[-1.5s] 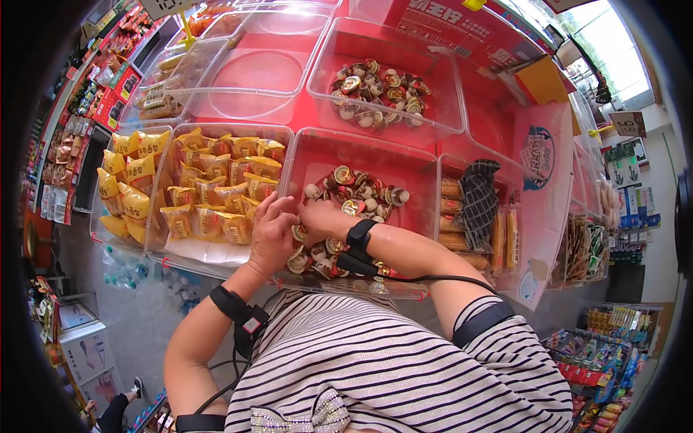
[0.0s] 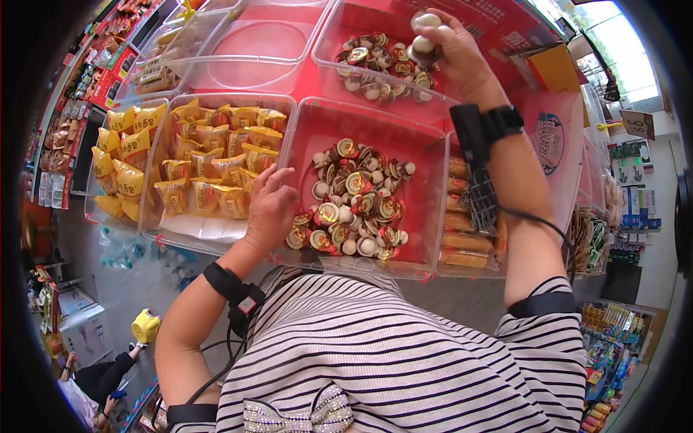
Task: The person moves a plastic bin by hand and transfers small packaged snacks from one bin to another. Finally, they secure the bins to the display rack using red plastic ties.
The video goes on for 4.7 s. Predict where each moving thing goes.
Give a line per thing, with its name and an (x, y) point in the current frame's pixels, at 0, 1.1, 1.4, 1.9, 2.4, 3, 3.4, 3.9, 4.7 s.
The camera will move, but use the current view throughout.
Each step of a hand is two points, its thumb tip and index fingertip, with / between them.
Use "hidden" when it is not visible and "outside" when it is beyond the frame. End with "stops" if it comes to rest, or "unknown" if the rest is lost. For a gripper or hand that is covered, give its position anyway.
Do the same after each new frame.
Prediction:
handful of small foil-lidded snack cups: hidden (323, 211) (335, 215) (435, 34) hidden hidden hidden hidden hidden
handful of small foil-lidded snack cups: hidden hidden hidden hidden hidden (348, 221) (352, 227) (438, 52) hidden
right hand: (426, 25)/(417, 12) (343, 240)/(312, 218) (344, 229)/(327, 217) (426, 11)/(431, 3) (366, 230)/(370, 184) (344, 248)/(344, 210) (349, 242)/(341, 223) (444, 24)/(431, 19) (297, 252)/(295, 220)

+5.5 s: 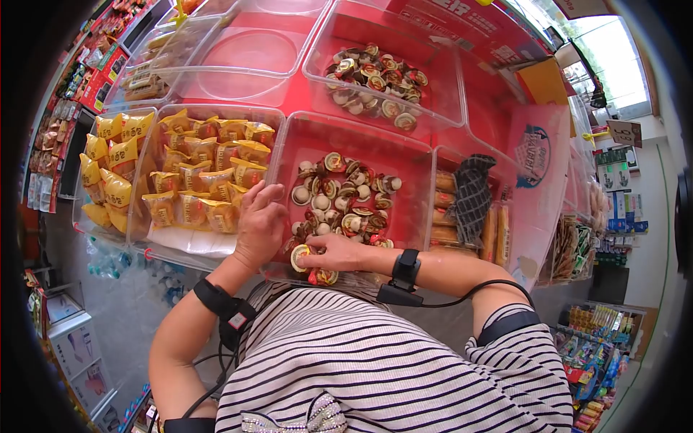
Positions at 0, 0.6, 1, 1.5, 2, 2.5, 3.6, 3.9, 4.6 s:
handful of small foil-lidded snack cups: (303, 258) (306, 231) (437, 68) hidden hidden hidden hidden hidden hidden
handful of small foil-lidded snack cups: hidden hidden hidden hidden (341, 195) (330, 247) hidden hidden hidden
handful of small foil-lidded snack cups: hidden hidden hidden hidden hidden hidden (347, 248) (351, 227) hidden
right hand: (299, 264)/(306, 256) (308, 240)/(306, 243) (458, 42)/(435, 25) (339, 198)/(346, 159) (332, 206)/(335, 186) (333, 268)/(317, 235) (361, 258)/(346, 245) (360, 238)/(342, 222) (368, 225)/(374, 200)

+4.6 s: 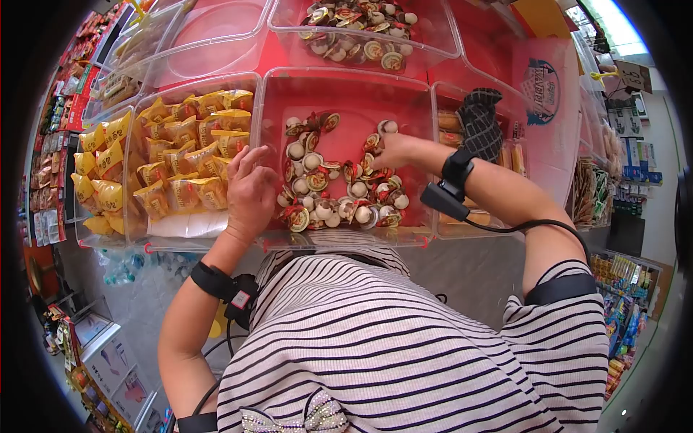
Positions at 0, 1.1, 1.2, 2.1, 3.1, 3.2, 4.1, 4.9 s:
handful of small foil-lidded snack cups: hidden (322, 216) (315, 216) outside hidden hidden hidden hidden
handful of small foil-lidded snack cups: hidden hidden hidden hidden (293, 183) (293, 189) (293, 206) (292, 215)
right hand: (369, 175)/(373, 149) (311, 227)/(324, 202) (308, 235)/(314, 208) outside (301, 187)/(304, 173) (302, 192)/(304, 183) (293, 232)/(281, 204) (301, 236)/(280, 202)

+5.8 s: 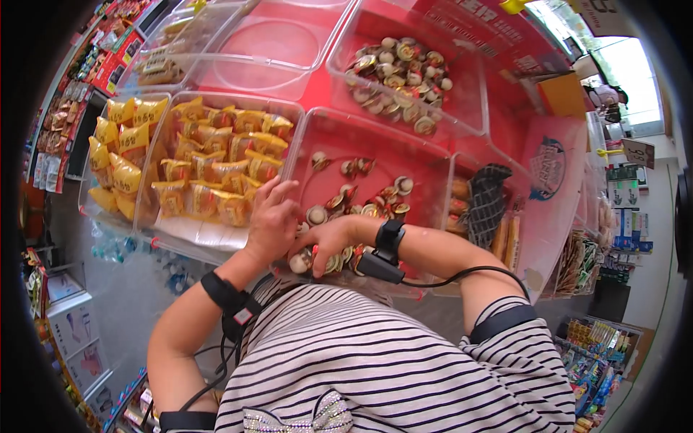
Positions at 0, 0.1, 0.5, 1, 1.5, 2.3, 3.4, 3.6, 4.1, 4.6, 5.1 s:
handful of small foil-lidded snack cups: (304, 261) (310, 257) (430, 48) hidden hidden hidden hidden hidden hidden hidden hidden
handful of small foil-lidded snack cups: hidden hidden hidden hidden hidden hidden (327, 257) (342, 244) hidden hidden hidden
right hand: (319, 279)/(290, 259) (324, 272)/(294, 257) (452, 26)/(416, 26) (355, 206)/(355, 184) (350, 242)/(364, 225) (349, 150)/(352, 138) (321, 275)/(316, 258) (343, 249)/(322, 246) (437, 97)/(421, 91) (349, 205)/(353, 191) (350, 237)/(365, 224)

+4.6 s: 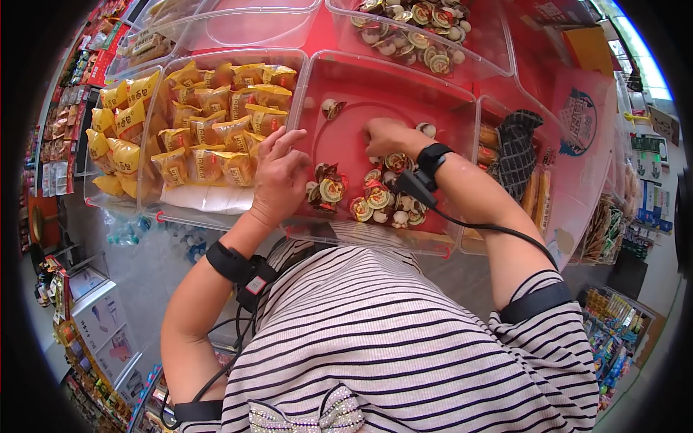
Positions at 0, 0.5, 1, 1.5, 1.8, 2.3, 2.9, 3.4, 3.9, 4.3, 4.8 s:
handful of small foil-lidded snack cups: hidden hidden (377, 203) (370, 217) (390, 220) (396, 218) (393, 218) (492, 4) hidden hidden hidden
handful of small foil-lidded snack cups: hidden hidden hidden hidden hidden hidden hidden hidden (408, 150) (389, 183) (373, 212)
right hand: (367, 155)/(370, 139) (369, 189)/(385, 175) (368, 221)/(375, 201) (382, 234)/(373, 218) (392, 241)/(379, 228) (406, 241)/(387, 223) (405, 239)/(379, 224) outside (409, 161)/(409, 140) (391, 190)/(393, 180) (389, 222)/(381, 208)

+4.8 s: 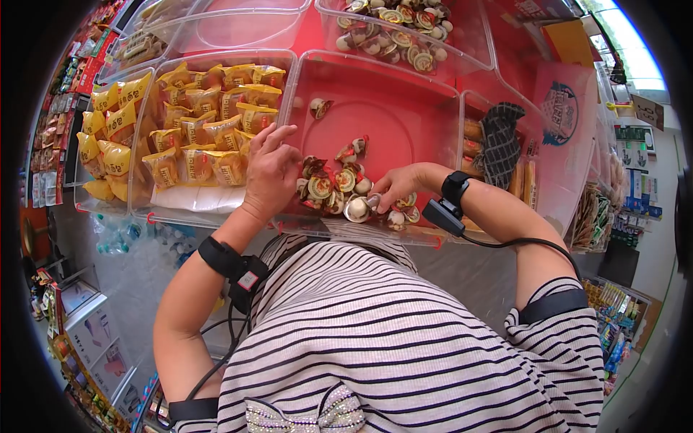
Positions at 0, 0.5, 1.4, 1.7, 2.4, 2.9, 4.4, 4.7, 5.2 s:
handful of small foil-lidded snack cups: (363, 207) (379, 212) outside hidden hidden hidden hidden hidden hidden
handful of small foil-lidded snack cups: hidden hidden hidden hidden (312, 196) (330, 171) hidden hidden hidden
handful of small foil-lidded snack cups: hidden hidden hidden hidden hidden hidden (340, 170) (363, 116) hidden
right hand: (379, 215)/(370, 203) (392, 223)/(373, 212) outside (316, 113)/(319, 85) (310, 209)/(301, 182) (330, 189)/(314, 172) (348, 179)/(341, 161) (369, 121)/(356, 95) (367, 156)/(366, 138)

